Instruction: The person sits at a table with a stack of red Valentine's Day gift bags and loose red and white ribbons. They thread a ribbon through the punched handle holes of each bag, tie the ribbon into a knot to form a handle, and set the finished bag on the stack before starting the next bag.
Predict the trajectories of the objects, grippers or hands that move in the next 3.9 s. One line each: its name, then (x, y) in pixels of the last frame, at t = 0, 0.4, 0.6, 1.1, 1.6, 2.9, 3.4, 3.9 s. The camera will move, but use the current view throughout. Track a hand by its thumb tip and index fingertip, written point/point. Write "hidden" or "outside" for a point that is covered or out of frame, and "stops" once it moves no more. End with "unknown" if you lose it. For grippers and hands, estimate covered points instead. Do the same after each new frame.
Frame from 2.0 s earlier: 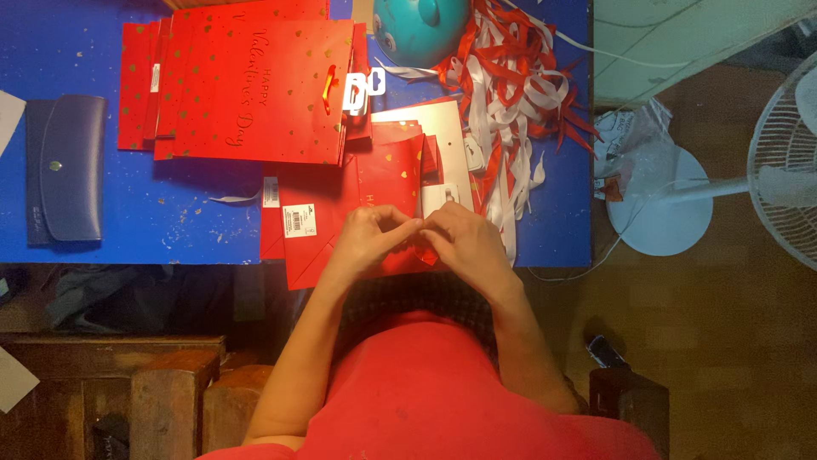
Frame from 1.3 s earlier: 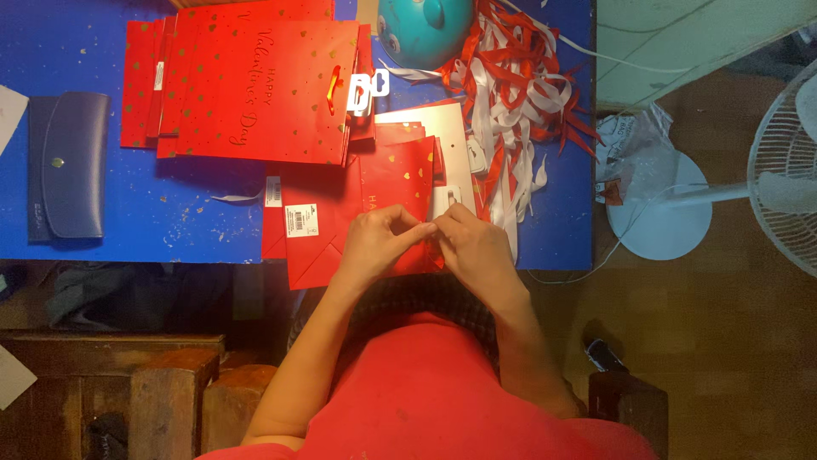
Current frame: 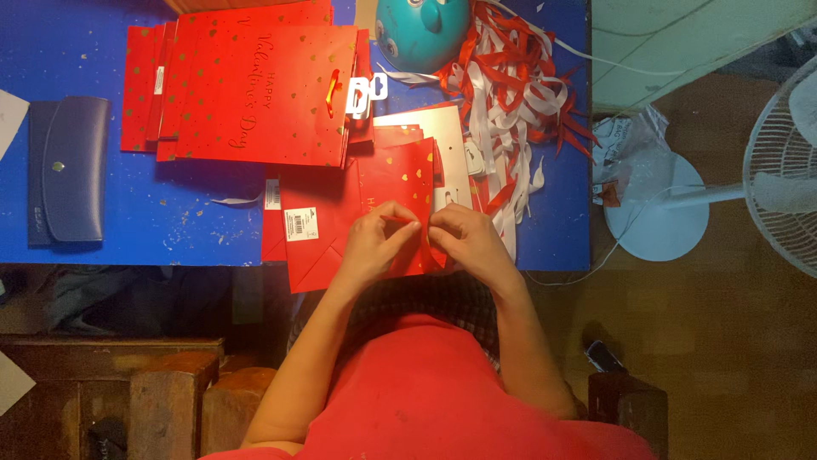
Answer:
red ribbon: (419, 227) (399, 195) (398, 205) (397, 192) (390, 224) (404, 229) stops
left hand: (417, 220)/(413, 219) (419, 223)/(414, 208) (413, 217)/(411, 214) (411, 212)/(407, 215) (367, 209)/(376, 210) (402, 189)/(399, 186) (404, 176)/(399, 181) (406, 170)/(396, 174)
right hand: (433, 233)/(429, 230) (435, 230)/(430, 226) (433, 233)/(430, 230) (433, 233)/(431, 232) (441, 230)/(431, 218) (426, 195)/(431, 168) stops

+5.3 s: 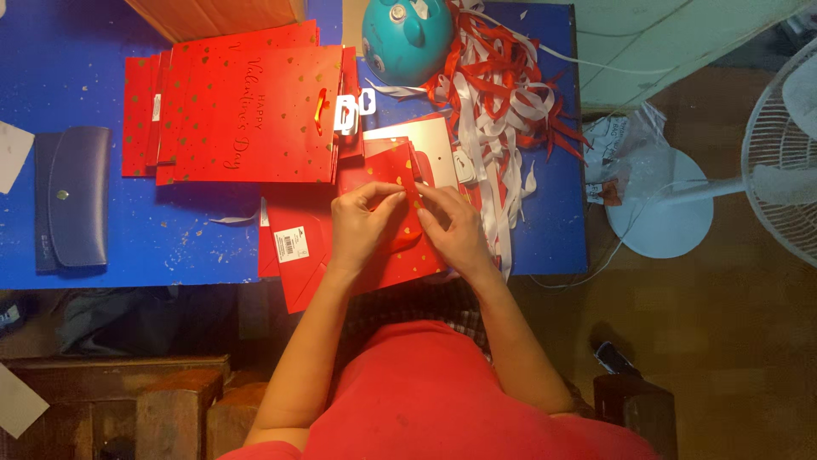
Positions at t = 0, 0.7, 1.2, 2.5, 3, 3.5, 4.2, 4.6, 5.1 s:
red Valentine's gift bag: (349, 227) (352, 254) (353, 252) (352, 255) (352, 255) (352, 255) (347, 261) (348, 259) (355, 268)
red ribbon: (401, 240) (399, 271) (403, 271) (425, 217) (440, 212) (447, 213) (413, 258) hidden hidden
left hand: (399, 192)/(400, 185) (401, 221)/(404, 218) (407, 221)/(404, 221) (416, 227)/(403, 230) (417, 229)/(401, 226) (416, 227)/(402, 226) (403, 232)/(381, 254) (385, 230)/(366, 258) (421, 263)/(404, 273)
right hand: (421, 213)/(418, 184) (424, 222)/(415, 207) (423, 220)/(422, 217) (437, 210)/(438, 203) (451, 209)/(453, 201) (448, 201)/(442, 204) (397, 278)/(398, 258) (417, 303)/(405, 276) (407, 283)/(432, 235)

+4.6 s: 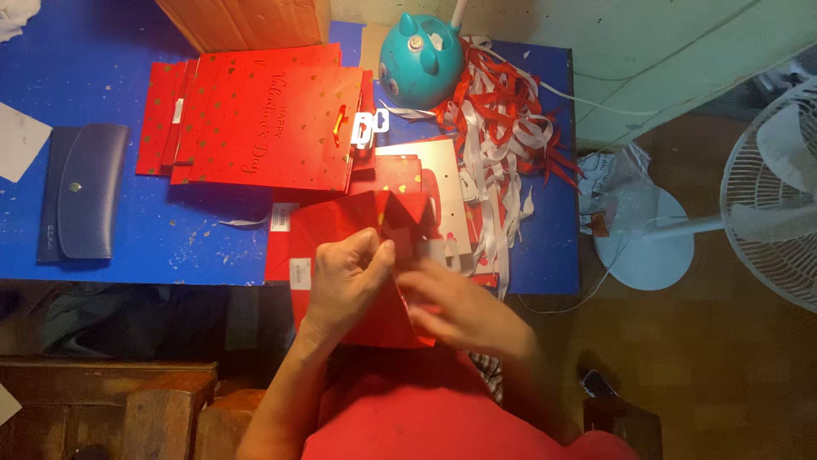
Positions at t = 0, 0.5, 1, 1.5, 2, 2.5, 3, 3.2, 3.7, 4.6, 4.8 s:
red Valentine's gift bag: (351, 268) (359, 277) (398, 220) (361, 260) (367, 215) (355, 220) (355, 220) (357, 220) stops
red ribbon: hidden hidden hidden hidden hidden (480, 196) (468, 203) stops
left hand: (389, 242)/(369, 267) (423, 275)/(405, 284) (423, 340)/(416, 339) (454, 285)/(431, 240) (420, 258)/(423, 245) (410, 262)/(409, 242) (404, 263)/(408, 256) (405, 262)/(411, 256) (382, 237)/(385, 236) (406, 257)/(404, 232) (398, 248)/(400, 237)
right hand: (416, 315)/(405, 288) (407, 295)/(437, 247) (470, 251)/(464, 240) (458, 246)/(442, 245) (501, 190)/(498, 180) (468, 245)/(466, 236) (421, 262)/(424, 254) (425, 262)/(431, 255) (428, 261)/(422, 252) (425, 260)/(416, 244) (423, 261)/(416, 246)

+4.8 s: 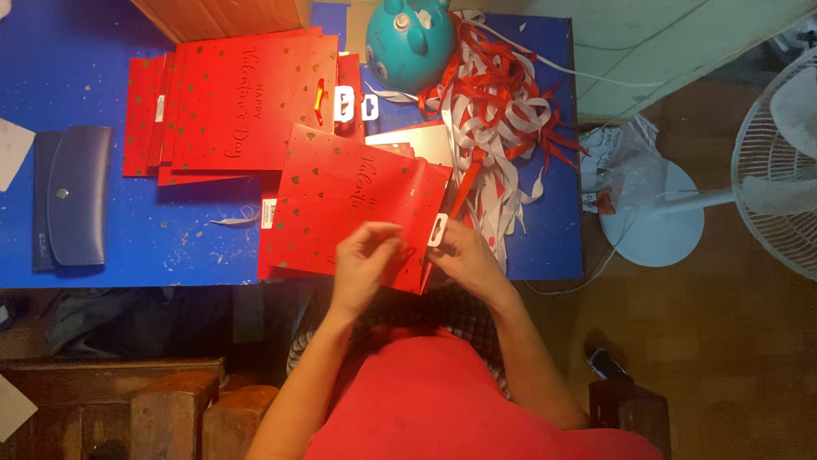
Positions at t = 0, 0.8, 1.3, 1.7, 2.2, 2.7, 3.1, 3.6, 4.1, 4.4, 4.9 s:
red ribbon: (465, 189) (392, 233) (385, 228) (389, 236) (383, 242) (419, 251) (411, 273) (405, 284) (402, 282) (412, 263) (439, 195)
left hand: (396, 238)/(398, 226) (381, 226)/(381, 219) (387, 227)/(385, 229) (382, 237)/(378, 230) (319, 249)/(282, 216) (410, 206)/(410, 188) (414, 207)/(414, 199) (417, 203)/(414, 199) (421, 202)/(416, 197) (442, 201)/(406, 202) (441, 193)/(418, 198)
right hand: (423, 250)/(415, 235) (427, 248)/(418, 232) (424, 256)/(421, 230) (433, 226)/(438, 206) (433, 225)/(438, 210) (434, 232)/(439, 200) (432, 230)/(444, 190) (431, 233)/(439, 190) (436, 204)/(433, 192) (436, 206)/(435, 197) (451, 189)/(449, 183)

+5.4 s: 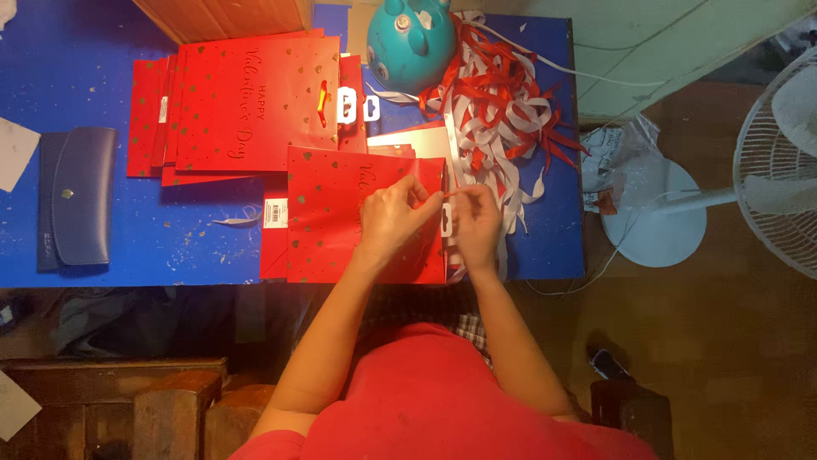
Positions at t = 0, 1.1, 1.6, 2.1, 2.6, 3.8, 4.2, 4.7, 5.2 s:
red Valentine's gift bag: (364, 216) (364, 216) (364, 215) (365, 217) (361, 246) (343, 270) (332, 269) (315, 181) (287, 112)
red ribbon: (449, 194) (446, 191) (444, 193) (468, 194) (465, 231) (360, 260) (347, 250) (391, 150) (346, 103)
left hand: (444, 194)/(421, 199) (445, 193)/(422, 198) (445, 195)/(420, 198) (445, 194)/(421, 201) (436, 205)/(424, 207) (383, 228)/(369, 240) (362, 219)/(355, 234) (435, 256)/(420, 254) (421, 233)/(412, 217)
right hand: (454, 183)/(455, 179) (446, 200)/(444, 177) (446, 194)/(441, 177) (492, 177)/(485, 172) (488, 196)/(479, 182) (421, 267)/(406, 243) (427, 306)/(462, 203) (418, 206)/(416, 170) (495, 168)/(492, 154)

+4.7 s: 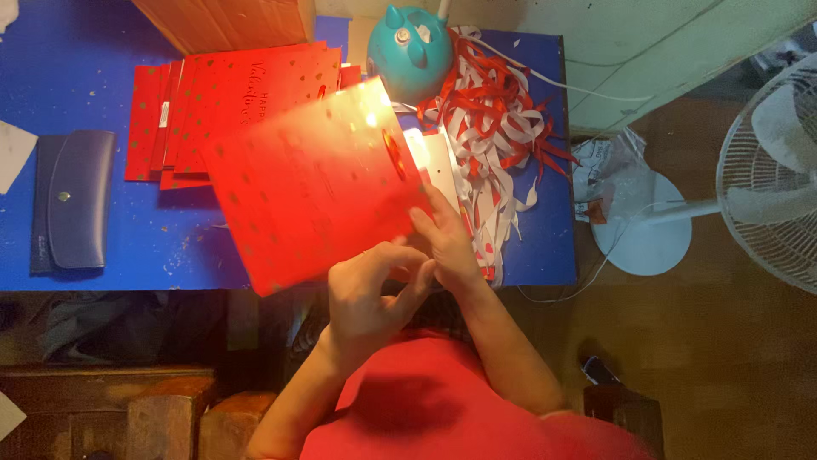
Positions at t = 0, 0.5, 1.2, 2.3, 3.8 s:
red Valentine's gift bag: (319, 185) (270, 127) stops
red Valentine's gift bag: (382, 163) (382, 163) (338, 217) (339, 241) (344, 240)
red ribbon: (394, 156) (335, 107) stops
red ribbon: hidden hidden (495, 166) (405, 261) (394, 271)
left hand: (433, 261)/(419, 258) (418, 239)/(408, 223) (406, 229)/(400, 214) (398, 267)/(404, 269) (388, 275)/(391, 253)
right hand: (415, 212)/(413, 177) (490, 177)/(486, 163) (498, 182)/(498, 169) (414, 258)/(408, 240) (417, 276)/(419, 271)

